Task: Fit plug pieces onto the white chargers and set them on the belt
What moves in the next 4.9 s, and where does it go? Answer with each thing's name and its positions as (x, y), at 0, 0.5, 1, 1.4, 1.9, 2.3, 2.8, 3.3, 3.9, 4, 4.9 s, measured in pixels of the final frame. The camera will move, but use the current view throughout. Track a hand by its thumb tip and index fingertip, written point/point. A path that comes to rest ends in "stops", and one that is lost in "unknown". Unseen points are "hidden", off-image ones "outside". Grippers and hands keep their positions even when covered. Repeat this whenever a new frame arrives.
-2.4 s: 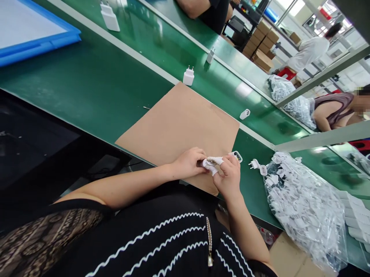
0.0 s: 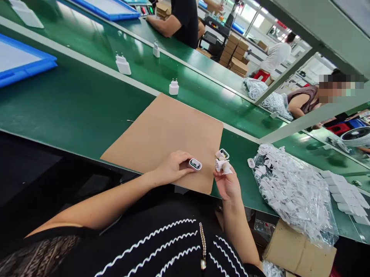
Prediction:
white charger body: (195, 164) (187, 162) (187, 161) (189, 160) (191, 161) (199, 145) (207, 103) (194, 95) stops
white charger body: (223, 155) (223, 155) (223, 155) (223, 155) (223, 155) (223, 155) (223, 155) (222, 155) (206, 157) (206, 156) (201, 155)
white two-pin plug piece: (221, 165) (194, 163) (195, 162) (196, 161) (196, 161) (197, 143) (206, 101) hidden hidden hidden hidden
white two-pin plug piece: (251, 162) (251, 162) (251, 162) (251, 162) (251, 162) (251, 162) (237, 159) (240, 160) (226, 165) (225, 167) (209, 157)
left hand: (195, 171)/(197, 160) (193, 168)/(194, 163) (193, 169)/(194, 163) (195, 169)/(194, 164) (196, 168)/(195, 163) (196, 150)/(193, 143) (205, 108)/(202, 104) (226, 167)/(225, 151) (206, 166)/(207, 150) (205, 163)/(208, 155) (205, 161)/(205, 159)
right hand: (224, 162)/(219, 162) (197, 163)/(195, 157) (200, 165)/(195, 160) (204, 163)/(197, 163) (203, 163)/(196, 160) (246, 165)/(248, 159) (247, 161)/(245, 160) (249, 163)/(247, 159) (229, 169)/(232, 158) (226, 166)/(225, 160) (209, 154)/(206, 150)

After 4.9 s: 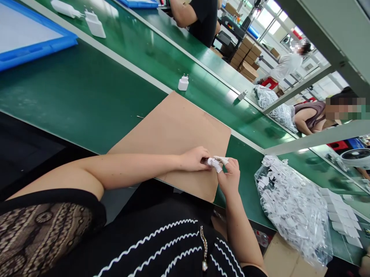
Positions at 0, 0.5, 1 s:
white charger body: (208, 162) (208, 162) (214, 153)
white two-pin plug piece: (213, 162) (212, 163) (214, 149)
left hand: (212, 168)/(211, 166) (211, 168)/(211, 166) (214, 157)/(213, 152)
right hand: (217, 162)/(214, 157) (217, 162)/(214, 159) (223, 157)/(221, 150)

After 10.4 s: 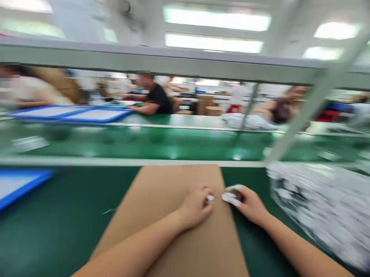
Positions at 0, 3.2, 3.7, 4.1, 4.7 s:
white charger body: hidden (230, 155) (222, 151) (223, 159) (222, 213)
white two-pin plug piece: hidden hidden (237, 185) (245, 179) (239, 201)
white two-pin plug piece: (210, 199) (212, 184) stops
left hand: (213, 204)/(215, 200) (210, 188)/(205, 177) (222, 155)/(213, 150) (221, 162)/(218, 157) (228, 224)/(224, 207)

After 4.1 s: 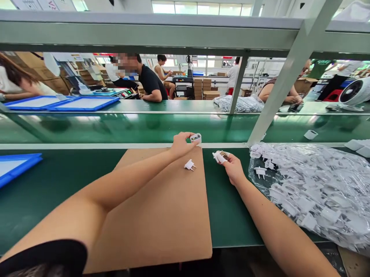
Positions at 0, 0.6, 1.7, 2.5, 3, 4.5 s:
white charger body: (195, 138) (185, 185) (181, 186) (181, 187) (181, 187) (170, 133)
white two-pin plug piece: (219, 157) (205, 176) (188, 183) (186, 183) (186, 184) hidden
left hand: (198, 142)/(196, 138) (194, 196)/(194, 182) (194, 193)/(190, 191) stops
right hand: (216, 157)/(217, 153) (199, 173)/(201, 166) (196, 182)/(186, 182) (195, 182)/(188, 185) (193, 182)/(188, 185) (196, 173)/(189, 162)

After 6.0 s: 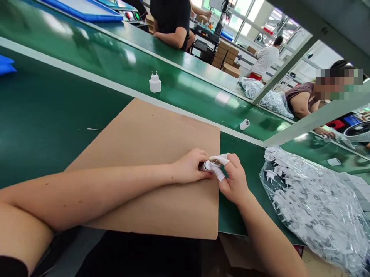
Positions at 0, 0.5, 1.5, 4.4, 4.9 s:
white two-pin plug piece: (212, 165) (222, 160) (206, 165) hidden hidden
right hand: (217, 168)/(210, 161) (219, 161)/(221, 152) (215, 166)/(210, 159) unknown

